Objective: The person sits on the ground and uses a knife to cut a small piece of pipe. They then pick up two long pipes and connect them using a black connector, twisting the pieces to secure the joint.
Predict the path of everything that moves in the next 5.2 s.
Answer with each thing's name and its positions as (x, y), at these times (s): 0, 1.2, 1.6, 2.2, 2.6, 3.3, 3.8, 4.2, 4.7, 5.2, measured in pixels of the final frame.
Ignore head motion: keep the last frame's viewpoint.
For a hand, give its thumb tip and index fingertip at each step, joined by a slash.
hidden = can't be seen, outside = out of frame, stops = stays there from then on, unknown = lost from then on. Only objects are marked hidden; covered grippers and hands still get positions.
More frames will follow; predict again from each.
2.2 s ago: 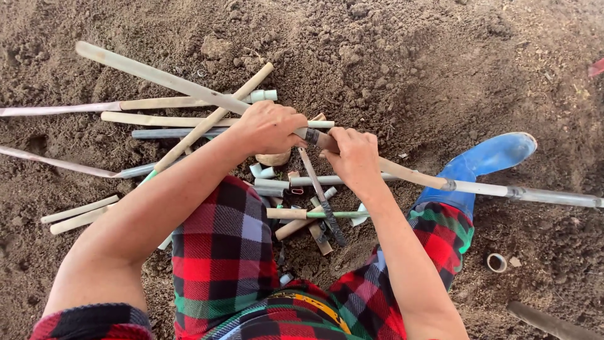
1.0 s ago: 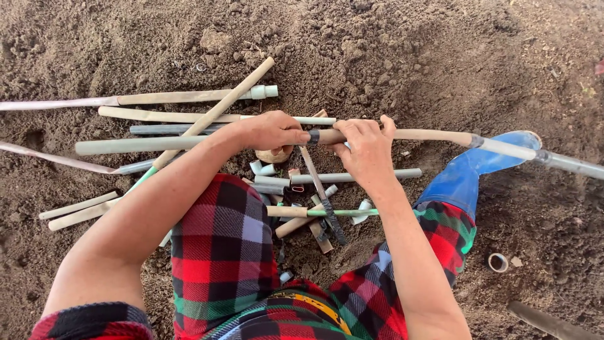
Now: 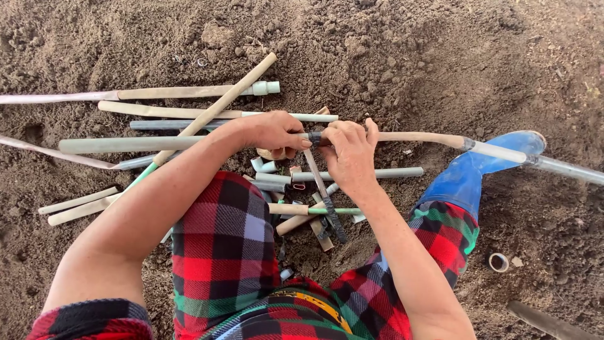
left hand: (304, 147)/(299, 150) (298, 159)/(292, 150) (299, 154)/(286, 153) (300, 155)/(285, 157) (298, 152)/(287, 156) (300, 153)/(287, 157) (299, 154)/(285, 157) (299, 148)/(289, 150) (299, 143)/(287, 145) (306, 140)/(289, 140)
right hand: (319, 146)/(324, 134) (317, 144)/(311, 137) (313, 149)/(310, 136) (321, 148)/(310, 139) (313, 152)/(308, 139) (320, 145)/(312, 136) (321, 147)/(312, 137) (314, 144)/(313, 138) (317, 141)/(314, 135) (324, 127)/(323, 125)

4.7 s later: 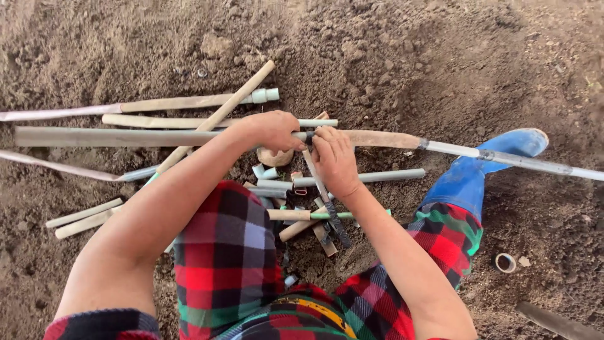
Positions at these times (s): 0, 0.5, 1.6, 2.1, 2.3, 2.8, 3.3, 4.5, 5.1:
long jointed pipe with black connector: (310, 138) (314, 136) (297, 55) (297, 100) (308, 126) (309, 125) (308, 120) (298, 120) (300, 124)
left hand: (298, 145)/(286, 147) (305, 142)/(288, 142) (287, 59)/(269, 56) (285, 108)/(263, 100) (294, 136)/(276, 123) (292, 134)/(286, 122) (294, 126)/(290, 117) (290, 136)/(281, 112) (289, 140)/(282, 119)
right hand: (316, 143)/(312, 137) (323, 129)/(321, 126) (462, 53)/(458, 64) (335, 104)/(333, 98) (325, 141)/(320, 108) (315, 142)/(314, 115) (299, 137)/(304, 115) (303, 126)/(296, 118) (311, 118)/(302, 116)

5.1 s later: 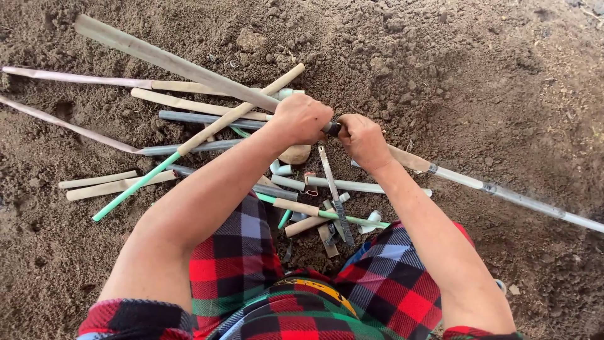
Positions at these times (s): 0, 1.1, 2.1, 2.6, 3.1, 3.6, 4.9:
right hand: (346, 125)/(338, 121) (341, 131)/(333, 122) (343, 129)/(338, 119) (342, 131)/(341, 123) (346, 130)/(340, 121) (348, 130)/(339, 122) (336, 132)/(340, 132)

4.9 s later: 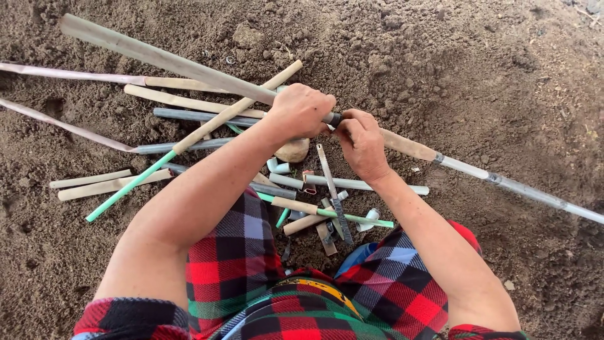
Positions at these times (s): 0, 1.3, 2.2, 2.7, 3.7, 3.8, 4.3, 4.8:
long jointed pipe with black connector: (335, 119) (352, 102) (355, 109) stops
left hand: (322, 132)/(317, 110) (341, 111)/(348, 112) (353, 79)/(356, 86) (356, 79)/(358, 88) (356, 80)/(357, 91) stops
right hand: (334, 128)/(338, 128) (373, 112)/(371, 86) (347, 116)/(366, 110) (346, 115)/(363, 111) (347, 116)/(364, 116) (348, 116)/(364, 114) (349, 116)/(353, 124) (350, 116)/(351, 124)

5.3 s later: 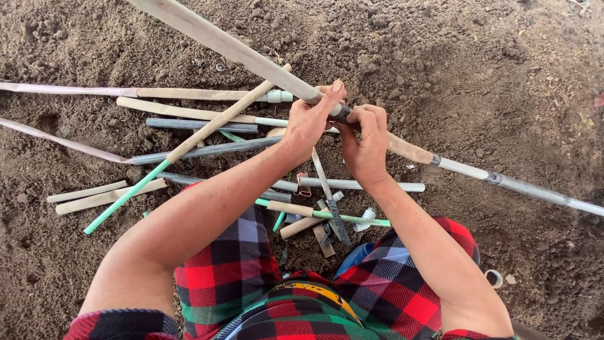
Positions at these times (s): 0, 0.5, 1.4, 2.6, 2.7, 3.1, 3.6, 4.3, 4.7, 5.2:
right hand: (338, 117)/(352, 118) (339, 119)/(348, 117) (338, 118)/(348, 119) (337, 118)/(346, 115) (339, 118)/(346, 115) (337, 119)/(348, 123) (341, 117)/(343, 126) (335, 119)/(346, 121) (346, 115)/(347, 113) (342, 128)/(342, 129)

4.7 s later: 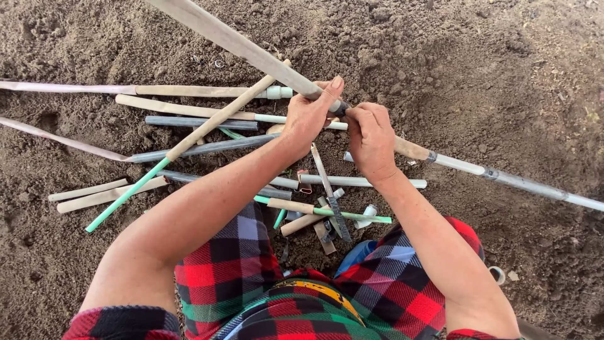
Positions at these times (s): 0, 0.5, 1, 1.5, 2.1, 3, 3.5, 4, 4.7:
left hand: (339, 80)/(339, 92) (339, 77)/(338, 90) (340, 78)/(337, 90) (339, 79)/(338, 92) (342, 77)/(342, 87) (352, 91)/(344, 88) (346, 81)/(338, 75) (352, 105)/(338, 106) (345, 121)/(338, 125)
right hand: (346, 112)/(347, 109) (342, 125)/(342, 126) (342, 115)/(344, 110) (344, 118)/(347, 119) (349, 118)/(350, 108) (337, 127)/(342, 127) (339, 126)/(350, 118) (339, 128)/(346, 103) (337, 123)/(349, 100)

